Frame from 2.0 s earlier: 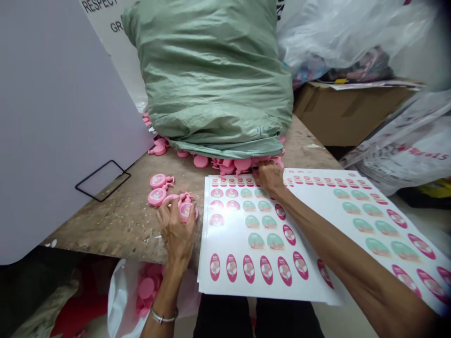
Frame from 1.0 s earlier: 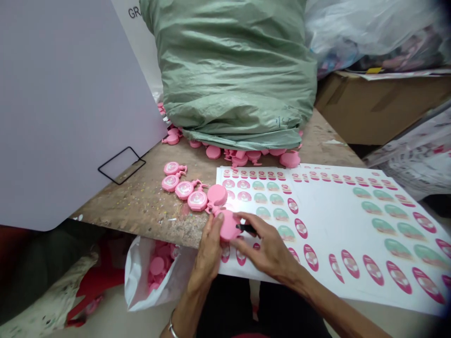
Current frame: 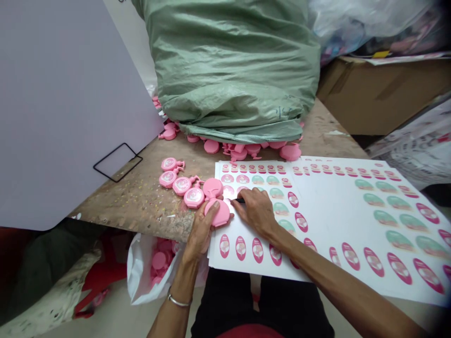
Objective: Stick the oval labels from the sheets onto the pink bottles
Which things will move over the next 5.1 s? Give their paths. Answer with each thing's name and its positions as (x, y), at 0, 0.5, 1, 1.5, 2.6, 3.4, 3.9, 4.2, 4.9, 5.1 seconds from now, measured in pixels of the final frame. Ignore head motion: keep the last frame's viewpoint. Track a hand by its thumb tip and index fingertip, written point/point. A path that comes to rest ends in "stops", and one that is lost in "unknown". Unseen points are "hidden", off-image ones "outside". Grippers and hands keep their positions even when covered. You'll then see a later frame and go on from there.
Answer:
pink pump bottle: (218, 213) (220, 216) (223, 221) (224, 220) (206, 224) (185, 207) stops
pink pump bottle: (213, 188) (213, 188) (213, 188) (213, 188) (213, 188) (219, 204) (220, 198) (221, 198) (219, 200) (218, 200)
small black blade tool: (240, 200) (251, 205) (250, 212) (249, 210) (238, 187) (235, 193) (241, 183) (242, 187) (236, 180) (239, 183)
pink oval label: (232, 203) (224, 212) (224, 220) (224, 219) (207, 223) (185, 207) stops
pink oval label: (228, 192) hidden hidden hidden hidden hidden hidden hidden (224, 182) (229, 171)
left hand: (222, 202)/(223, 197) (209, 198)/(223, 198) (207, 198)/(226, 198) (206, 197)/(226, 197) (210, 212)/(211, 211) (222, 199)/(225, 194) (224, 188)/(221, 187) (223, 189)/(221, 186) unknown
right hand: (233, 202)/(238, 202) (236, 203)/(232, 200) (234, 212)/(229, 208) (234, 211)/(229, 208) (224, 197)/(227, 180) (223, 201)/(228, 204) (238, 185)/(239, 186) (239, 187)/(239, 189) (228, 182)/(236, 184) (235, 168)/(239, 176)

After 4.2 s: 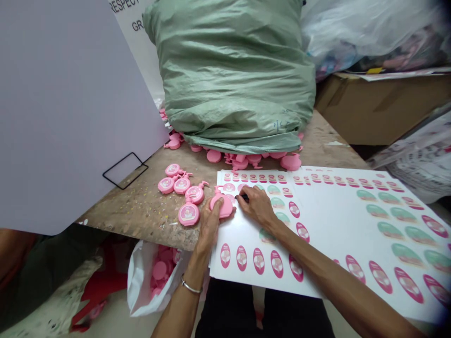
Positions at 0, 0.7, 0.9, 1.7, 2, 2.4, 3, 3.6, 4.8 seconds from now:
pink pump bottle: (223, 206) (221, 208) (220, 208) (229, 215) (229, 215) (230, 215) (234, 218) hidden (205, 206)
pink pump bottle: (290, 161) (290, 161) (290, 161) (290, 161) (290, 161) (290, 161) (290, 161) (282, 164) (233, 207)
small black blade tool: (243, 195) (238, 188) (240, 191) (258, 210) (256, 209) (257, 209) (245, 188) hidden (261, 198)
pink oval label: hidden (226, 190) (231, 180) (229, 213) (229, 213) (230, 213) (234, 214) hidden (205, 205)
right hand: (240, 196)/(240, 198) (229, 190)/(238, 192) (236, 177)/(240, 184) (240, 211)/(236, 207) (239, 210)/(235, 205) (239, 209)/(236, 205) (231, 204)/(244, 180) (277, 165)/(283, 171) (255, 198)/(258, 199)

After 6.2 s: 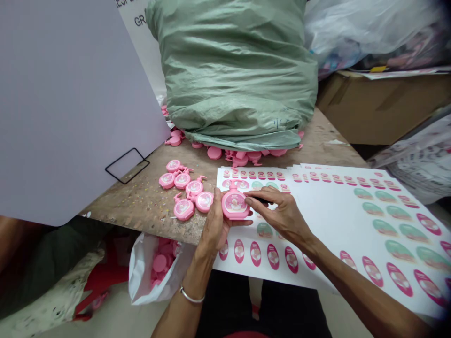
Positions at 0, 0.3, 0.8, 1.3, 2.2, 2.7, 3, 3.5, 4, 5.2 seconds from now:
pink pump bottle: (235, 205) (234, 204) (210, 199) (194, 188) stops
pink pump bottle: hidden hidden (243, 161) (227, 199) (232, 190) (234, 191) (236, 194) (236, 194) (236, 194) (195, 205)
small black blade tool: (261, 201) (255, 197) (247, 166) (245, 173) (254, 181) (268, 178) (265, 190) (263, 191) (262, 189) hidden
pink oval label: (235, 203) (236, 202) (210, 198) (194, 187) stops
pink oval label: (243, 185) (243, 185) (243, 185) (243, 184) (243, 182) (245, 180) (238, 192) (237, 193) (236, 193) hidden
left hand: (221, 188)/(236, 188) (237, 194)/(238, 194) (210, 189)/(208, 192) (230, 192)/(228, 184) (238, 179)/(236, 182) (228, 175)/(236, 180) (223, 177)/(241, 181) (219, 178)/(238, 180) (218, 176)/(239, 179) (222, 181)/(221, 182)
right hand: (247, 200)/(243, 196) (247, 198)/(249, 190) (242, 169)/(247, 167) (239, 176)/(241, 186) (251, 181)/(253, 181) (253, 175)/(252, 175) (247, 187)/(244, 186) (246, 189)/(242, 186) (246, 187)/(243, 185) (251, 162)/(257, 169)

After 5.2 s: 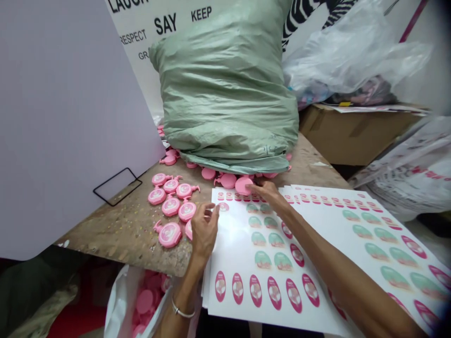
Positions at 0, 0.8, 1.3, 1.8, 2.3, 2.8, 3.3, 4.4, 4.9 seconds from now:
pink pump bottle: (244, 186) (217, 215) (217, 216) (217, 216) (219, 219) (224, 222) (223, 221) (228, 219) (198, 199)
small black blade tool: hidden (233, 200) (234, 202) (230, 195) (244, 205) (252, 218) (250, 218) (235, 206) (251, 218)
pink oval label: (223, 207) (222, 205) (222, 205) (218, 201) (223, 209) (225, 220) (224, 220) (229, 217) (198, 198)
right hand: (245, 185)/(251, 191) (232, 201)/(232, 202) (234, 201)/(232, 204) (223, 200)/(231, 202) (232, 206)/(228, 201) (235, 219)/(231, 214) (233, 219)/(230, 214) (224, 215)/(236, 192) (228, 185)/(234, 180)

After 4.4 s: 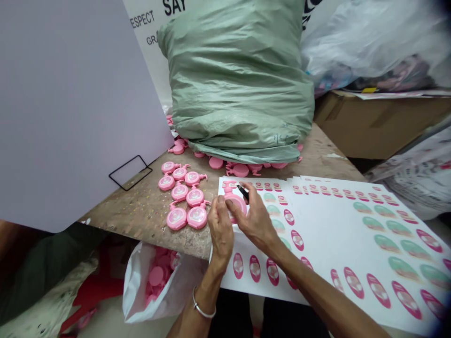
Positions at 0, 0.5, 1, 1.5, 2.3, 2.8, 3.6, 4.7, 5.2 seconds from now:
pink pump bottle: (235, 206) (206, 186) (210, 182) stops
pink pump bottle: hidden (239, 169) (241, 216) (213, 222) (206, 233) (231, 239) (234, 232) (233, 240) (233, 239)
small black blade tool: (243, 192) (259, 203) (274, 215) (294, 295) (315, 262) (329, 247) outside (268, 237) (268, 239)
white sheet of labels: (270, 234) (270, 234) (270, 234) (262, 234) (262, 233) (275, 236) (390, 247) (373, 245) (373, 245)
pink oval label: (236, 204) (206, 186) (210, 181) stops
left hand: (224, 200)/(227, 200) (209, 189)/(198, 180) (241, 206)/(243, 206) (218, 219)/(215, 206) (213, 227)/(210, 218) (239, 233)/(232, 225) (245, 227)/(239, 220) (239, 230)/(237, 228) (238, 230)/(237, 228)
right hand: (233, 199)/(245, 179) (235, 174)/(242, 169) (262, 220)/(260, 222) (301, 302)/(285, 283) (304, 272)/(301, 251) (318, 251)/(323, 242) outside (264, 235)/(265, 240) (258, 237)/(265, 241)

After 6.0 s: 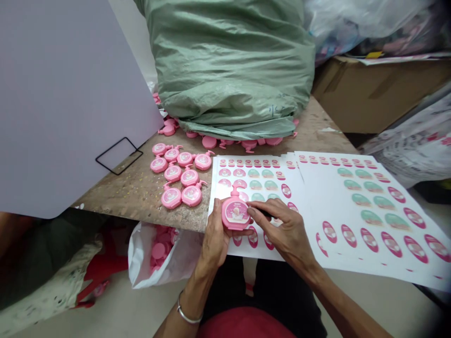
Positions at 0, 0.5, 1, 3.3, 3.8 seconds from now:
pink pump bottle: (235, 213) (236, 213) (233, 209) (179, 180) (179, 180)
small black blade tool: (264, 213) (263, 213) (257, 208) (246, 207) (247, 213)
pink oval label: (237, 212) (237, 212) (233, 208) (179, 179) (179, 179)
pink oval label: hidden hidden hidden (224, 209) (222, 219)
left hand: (220, 199)/(237, 197) (220, 198)/(238, 196) (235, 202)/(236, 201) (215, 211)/(217, 206) (203, 201)/(224, 200)
right hand: (250, 210)/(246, 205) (249, 210)/(247, 204) (248, 208)/(251, 201) (236, 204)/(243, 205) (233, 213)/(227, 210)

